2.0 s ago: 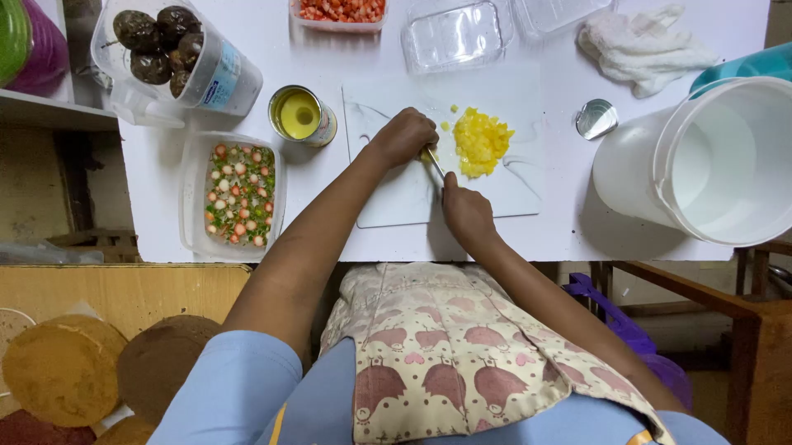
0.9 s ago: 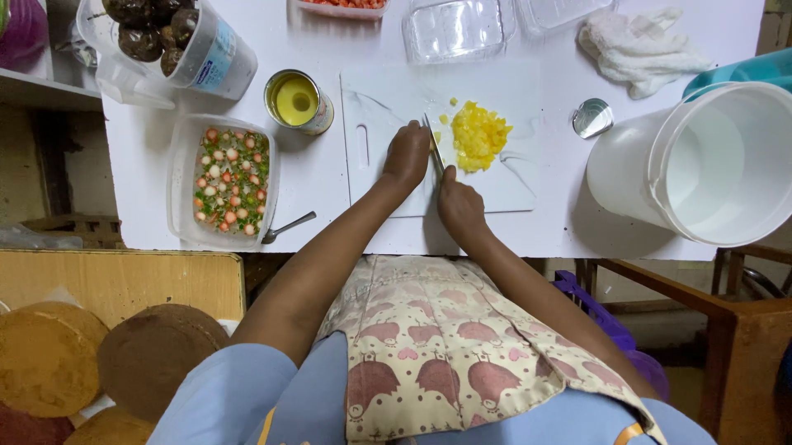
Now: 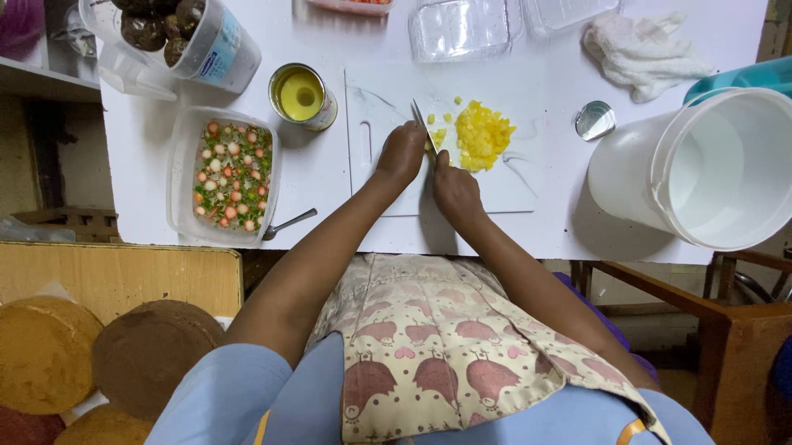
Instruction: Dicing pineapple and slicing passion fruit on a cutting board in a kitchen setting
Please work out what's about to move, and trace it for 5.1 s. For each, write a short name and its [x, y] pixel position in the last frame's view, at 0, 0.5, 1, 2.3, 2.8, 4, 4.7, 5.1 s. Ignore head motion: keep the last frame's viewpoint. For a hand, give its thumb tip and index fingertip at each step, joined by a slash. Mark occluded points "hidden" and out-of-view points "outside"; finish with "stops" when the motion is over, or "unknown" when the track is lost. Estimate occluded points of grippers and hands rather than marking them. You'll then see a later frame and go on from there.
small kitchen knife: [431, 142] [426, 141] [442, 155] [442, 175] [448, 183] [455, 171] [445, 172] [447, 171]
pineapple ring: hidden hidden hidden [302, 75] [289, 83] [425, 140] [430, 143] [412, 158]
left hand: [415, 147]/[419, 141] [416, 150]/[416, 146] [369, 114]/[360, 93] [308, 90]/[294, 85] [294, 93]/[282, 90] [407, 158]/[413, 143] [418, 167]/[421, 145] [413, 166]/[416, 151]
right hand: [440, 172]/[444, 160] [439, 175]/[440, 162] [448, 185]/[452, 152] [456, 204]/[444, 171] [467, 210]/[456, 178] [477, 210]/[466, 176] [464, 212]/[452, 175] [462, 199]/[449, 161]

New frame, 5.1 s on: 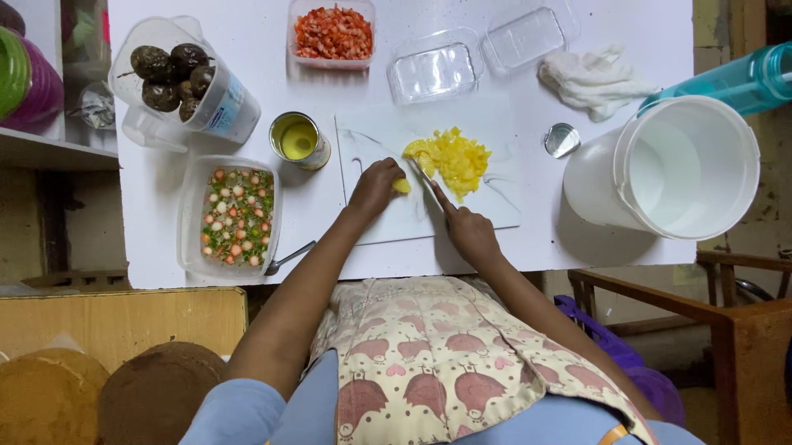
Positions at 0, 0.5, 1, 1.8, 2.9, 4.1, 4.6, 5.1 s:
small kitchen knife: [432, 192] [422, 200] [424, 201] [419, 189] [410, 187] [405, 209] [430, 193] [410, 183]
pineapple ring: [401, 185] [403, 188] [403, 188] [411, 182] [410, 179] [425, 164] [405, 176] [409, 172]
left hand: [403, 193]/[403, 179] [398, 190]/[402, 184] [397, 185]/[401, 184] [405, 193]/[401, 180] [398, 186]/[397, 191] [420, 168]/[430, 166] [393, 184]/[408, 146] [409, 173]/[406, 179]
right hand: [449, 216]/[433, 183] [451, 224]/[426, 198] [464, 226]/[435, 201] [439, 223]/[422, 189] [423, 222]/[415, 187] [423, 231]/[407, 204] [452, 222]/[436, 192] [425, 208]/[408, 177]

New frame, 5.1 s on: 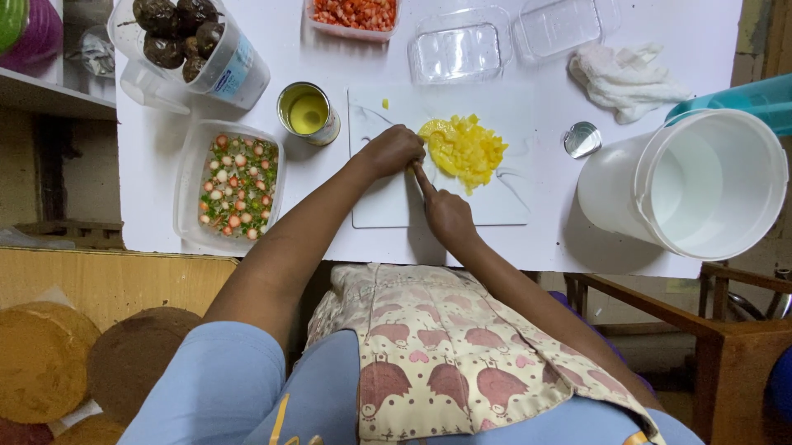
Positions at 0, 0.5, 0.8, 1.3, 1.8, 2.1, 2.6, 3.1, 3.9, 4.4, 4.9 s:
small kitchen knife: [417, 171] [441, 194] [434, 174] [426, 164] [420, 157] [412, 154] [419, 152] [416, 158] [406, 195] [453, 161] [425, 162]
pineapple ring: [417, 158] [419, 161] [421, 157] [418, 150] [414, 156] [414, 157] [414, 160] [423, 147] [438, 127] [417, 149] [422, 157]
left hand: [417, 159]/[414, 165] [415, 165]/[419, 158] [418, 167]/[414, 155] [407, 166]/[412, 158] [405, 164]/[405, 155] [416, 155]/[404, 158] [404, 168]/[404, 167] [407, 161]/[405, 170] [432, 137]/[439, 122] [412, 156]/[412, 141] [413, 165]/[411, 150]
right hand: [431, 198]/[416, 164] [458, 232]/[448, 196] [444, 213]/[438, 176] [435, 207]/[429, 169] [434, 202]/[426, 161] [428, 193]/[419, 159] [431, 195]/[425, 157] [426, 203]/[420, 164] [420, 221]/[407, 191] [462, 197]/[460, 164] [433, 206]/[428, 166]

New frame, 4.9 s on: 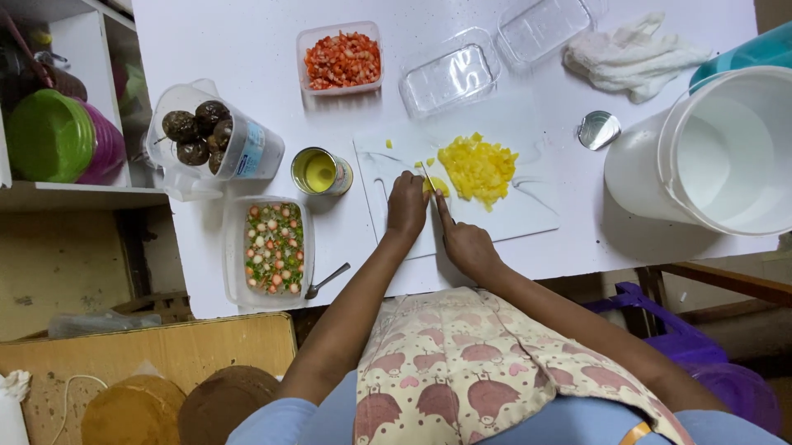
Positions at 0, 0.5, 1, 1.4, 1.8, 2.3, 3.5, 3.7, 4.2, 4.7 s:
small kitchen knife: [434, 193] [434, 207] [428, 201] [462, 214] [437, 200] [432, 192] [425, 190] [435, 207] [428, 199] [453, 227]
pineapple ring: [433, 187] [419, 192] [427, 195] [431, 189] [435, 188] [431, 189] [427, 182] [427, 185] [426, 183] [444, 168]
left hand: [426, 196]/[421, 182] [419, 206]/[420, 159] [424, 189]/[421, 194] [431, 199]/[426, 186] [428, 200]/[425, 194] [420, 197]/[423, 193] [419, 196]/[417, 203] [415, 199]/[416, 202] [416, 200]/[417, 202] [445, 183]/[448, 167]
right hand: [451, 233]/[438, 196] [460, 240]/[440, 207] [447, 222]/[424, 198] [489, 250]/[468, 219] [456, 233]/[440, 198] [453, 228]/[436, 192] [444, 226]/[429, 189] [456, 243]/[441, 207] [448, 234]/[433, 198] [478, 256]/[460, 222]

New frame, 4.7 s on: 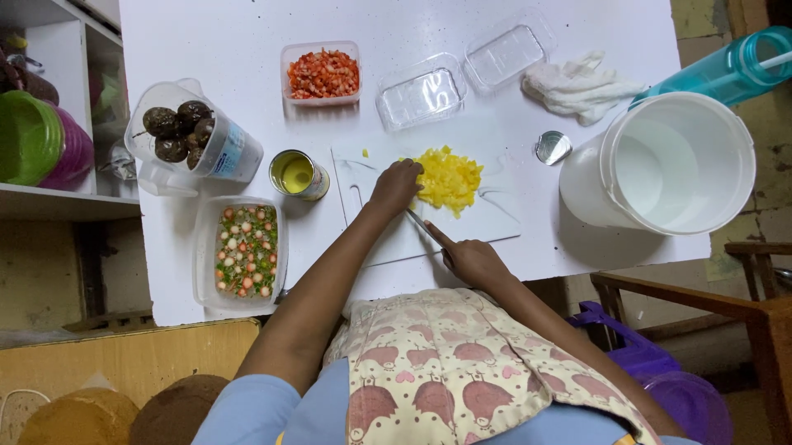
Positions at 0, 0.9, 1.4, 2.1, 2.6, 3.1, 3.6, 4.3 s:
small kitchen knife: [423, 226] [430, 204] [411, 217] [409, 211] [428, 228] [422, 205] [412, 197] [405, 195]
pineapple ring: [416, 176] [394, 193] [399, 200] [403, 207] [407, 207] [412, 196] [413, 196] [407, 199]
left hand: [417, 189]/[419, 175] [392, 192]/[390, 187] [393, 208]/[389, 178] [399, 201]/[403, 204] [401, 202]/[403, 201] [411, 208]/[407, 197] [406, 201]/[403, 199] [402, 205]/[401, 204]
right hand: [447, 254]/[430, 222] [445, 236]/[436, 206] [431, 251]/[415, 218] [434, 239]/[411, 214] [457, 255]/[435, 226] [439, 240]/[425, 204] [432, 236]/[415, 198] [424, 234]/[411, 199]

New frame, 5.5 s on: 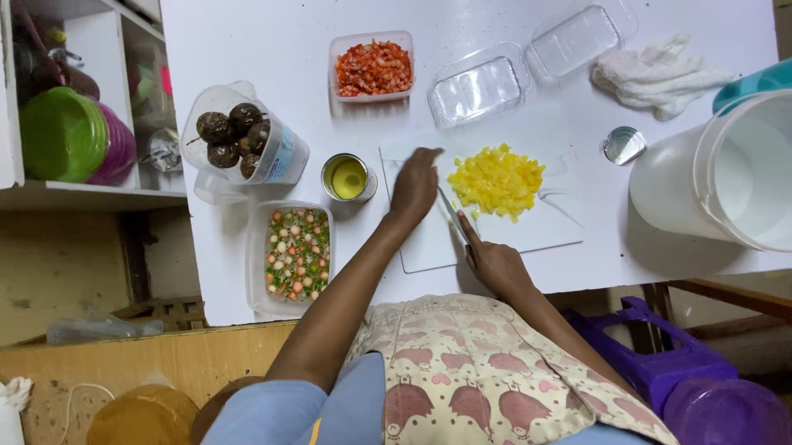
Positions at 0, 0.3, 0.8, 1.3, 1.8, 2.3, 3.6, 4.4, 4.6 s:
small kitchen knife: [454, 216] [445, 212] [478, 206] [491, 224] [490, 223] [495, 222] [508, 250] [509, 250] [503, 246]
pile of diced pineapple: [497, 180] [497, 180] [513, 178] stops
pineapple ring: hidden hidden hidden [352, 174] [343, 163] [351, 157] [476, 207] [467, 216] [456, 203]
left hand: [431, 168]/[442, 151] [380, 198]/[346, 174] [363, 199]/[352, 179] [370, 186]/[349, 170] [342, 168]/[334, 169] [354, 167]/[348, 165] [469, 194]/[478, 187] [460, 214]/[461, 213] [453, 215]/[452, 202]
right hand: [469, 250]/[459, 215] [464, 246]/[448, 211] [495, 239]/[483, 205] [511, 255]/[495, 223] [510, 253]/[494, 222] [515, 252]/[502, 221] [539, 279]/[517, 247] [529, 284]/[514, 248] [524, 280]/[508, 244]

